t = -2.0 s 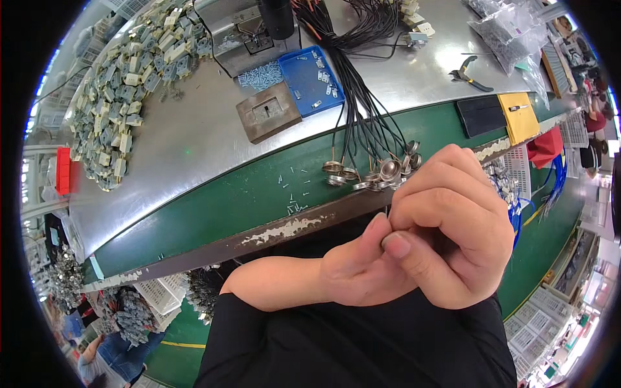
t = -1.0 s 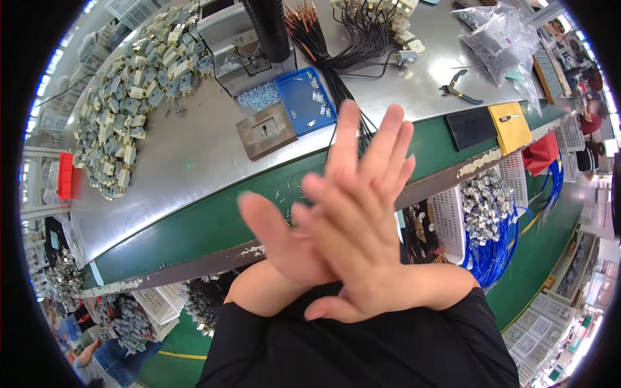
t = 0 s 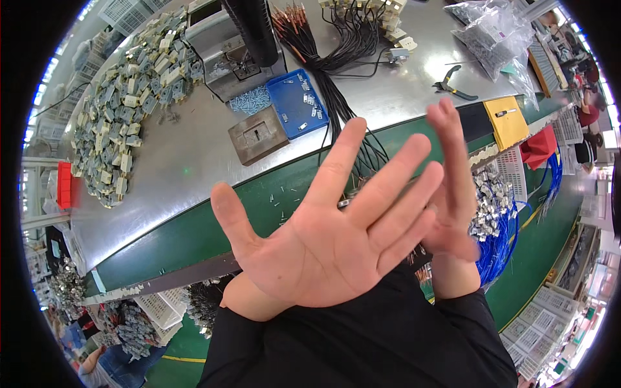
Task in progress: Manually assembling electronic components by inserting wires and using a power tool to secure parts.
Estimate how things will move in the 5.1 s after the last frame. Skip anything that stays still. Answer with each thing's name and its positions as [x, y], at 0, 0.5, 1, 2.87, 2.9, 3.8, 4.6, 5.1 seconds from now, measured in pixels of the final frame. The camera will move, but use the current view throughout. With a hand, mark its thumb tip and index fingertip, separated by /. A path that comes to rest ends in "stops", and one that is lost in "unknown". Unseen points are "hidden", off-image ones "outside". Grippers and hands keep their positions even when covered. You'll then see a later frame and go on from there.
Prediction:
right hand: [449, 260]/[427, 115] [402, 255]/[417, 133] [518, 172]/[443, 105] [493, 160]/[356, 107] [496, 166]/[358, 106] [362, 94]/[369, 109] [334, 88]/[347, 90] [332, 90]/[347, 91]

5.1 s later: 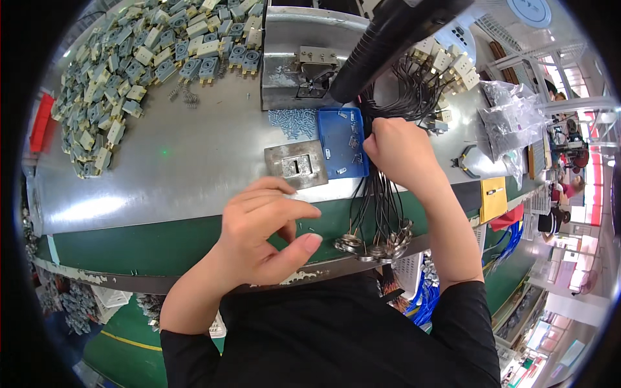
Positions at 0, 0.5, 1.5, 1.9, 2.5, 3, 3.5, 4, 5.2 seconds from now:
round metal capsule with black wire: hidden hidden [363, 254] [374, 257] [361, 242] [263, 195] [279, 189] [311, 187] [328, 209]
left hand: [314, 236]/[315, 216] [381, 265]/[379, 227] [364, 254]/[377, 230] [378, 255]/[393, 231] [382, 247]/[382, 228] [283, 199]/[273, 193] [292, 199]/[286, 181] [315, 198]/[320, 176] [333, 227]/[336, 211]
right hand: [372, 138]/[384, 143] [369, 140]/[377, 151] [408, 160]/[400, 158] [401, 193]/[398, 177] [391, 177]/[402, 176] [305, 183]/[300, 168] [321, 192]/[316, 177] [336, 196]/[335, 178] [329, 212]/[353, 196]

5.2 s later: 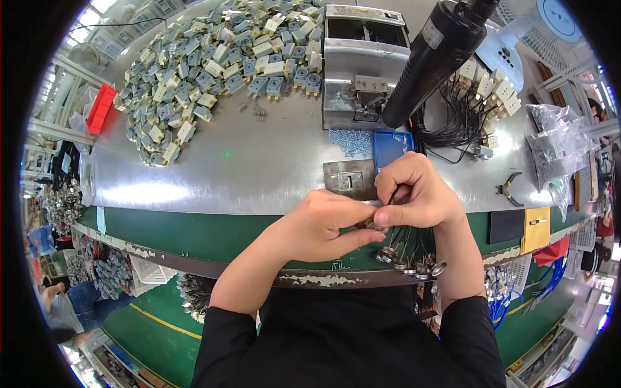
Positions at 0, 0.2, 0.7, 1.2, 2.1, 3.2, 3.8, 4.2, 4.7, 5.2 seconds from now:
round metal capsule with black wire: [372, 220] [368, 212] [358, 180] [346, 177] [390, 184] [357, 186] [350, 191] [446, 158] [444, 158] [434, 176]
grey and cream thermostat housing: hidden hidden hidden hidden hidden [296, 167] [331, 175] [355, 180] stops
left hand: [374, 237]/[379, 223] [379, 230]/[379, 217] [342, 169]/[361, 174] [354, 178]/[361, 189] [347, 184]/[343, 170] [296, 186]/[295, 145] [328, 187]/[333, 163] [352, 192]/[351, 178] [276, 112]/[275, 100] [299, 107]/[301, 98]
right hand: [371, 222]/[395, 211] [371, 212]/[386, 201] [384, 192]/[357, 165] [376, 187]/[353, 161] [397, 188]/[380, 162] [393, 176]/[391, 164] [403, 169]/[397, 163] [409, 160]/[409, 160] [413, 164]/[407, 165] [414, 175]/[406, 172]

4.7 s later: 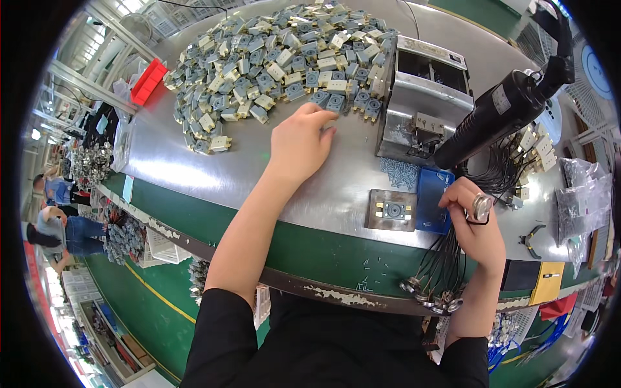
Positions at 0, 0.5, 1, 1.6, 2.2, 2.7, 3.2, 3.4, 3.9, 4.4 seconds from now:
round metal capsule with black wire: [481, 206] [470, 221] [457, 208] [432, 196] [390, 205] [388, 210] [394, 208] stops
left hand: [334, 130]/[335, 118] [355, 129]/[358, 120] [383, 202]/[385, 197] [390, 218]/[394, 207] [390, 221]/[396, 189] [391, 225]/[392, 200] [397, 221]/[399, 200] stops
right hand: [454, 206]/[448, 206] [453, 217]/[446, 213] [467, 237]/[455, 232] [447, 222]/[443, 210] [419, 227]/[415, 210] [416, 216]/[413, 206] [420, 214]/[417, 207] [420, 217]/[417, 210] [417, 213]/[415, 205] [429, 198]/[423, 189]

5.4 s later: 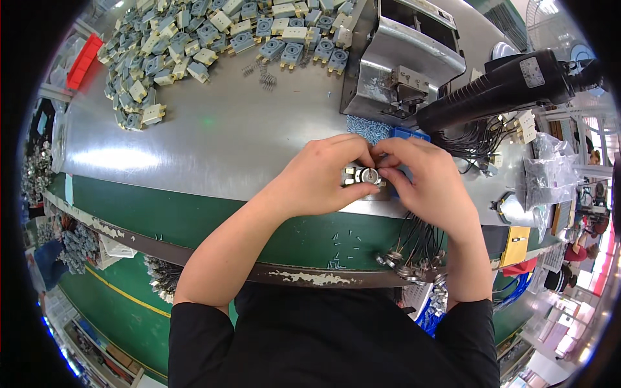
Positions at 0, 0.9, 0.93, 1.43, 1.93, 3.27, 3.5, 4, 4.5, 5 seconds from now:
black electric screwdriver: [500, 89] [525, 67] [524, 65] [515, 56] [510, 52] [497, 133] [496, 157] [489, 150] [518, 65] [510, 52]
right hand: [390, 173]/[384, 154] [580, 102]/[479, 9] [584, 105]/[489, 8] [576, 90]/[487, 12] [572, 84]/[481, 12] [555, 177]/[450, 71] [550, 234]/[466, 108] [559, 208]/[457, 80] [583, 102]/[502, 17] [576, 87]/[487, 9]

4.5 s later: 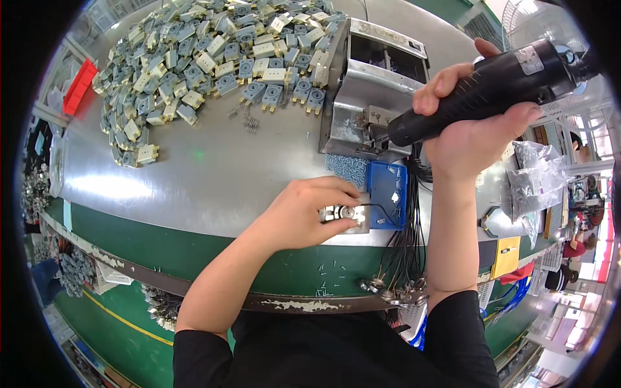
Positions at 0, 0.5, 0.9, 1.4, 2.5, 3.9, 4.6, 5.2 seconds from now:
black electric screwdriver: [485, 89] [477, 78] [470, 85] [436, 141] [434, 197] [455, 110] stops
round metal capsule with black wire: [347, 212] [347, 211] [347, 212] [346, 209] hidden [431, 237] hidden hidden
grey and cream thermostat housing: [341, 212] [340, 212] [340, 213] [338, 211] [337, 212] [429, 241] [477, 193] hidden
left hand: [348, 224]/[353, 205] [347, 223]/[354, 203] [347, 224]/[352, 203] [352, 224]/[350, 206] [349, 225]/[351, 208] [368, 279]/[362, 242] [365, 293]/[367, 283] [369, 289]/[372, 282]
right hand: [551, 121]/[470, 40] [542, 106]/[453, 35] [536, 110]/[442, 40] [547, 216]/[403, 61] [474, 262]/[362, 137] [425, 226]/[432, 208] [423, 206]/[436, 206] [494, 182]/[473, 171]

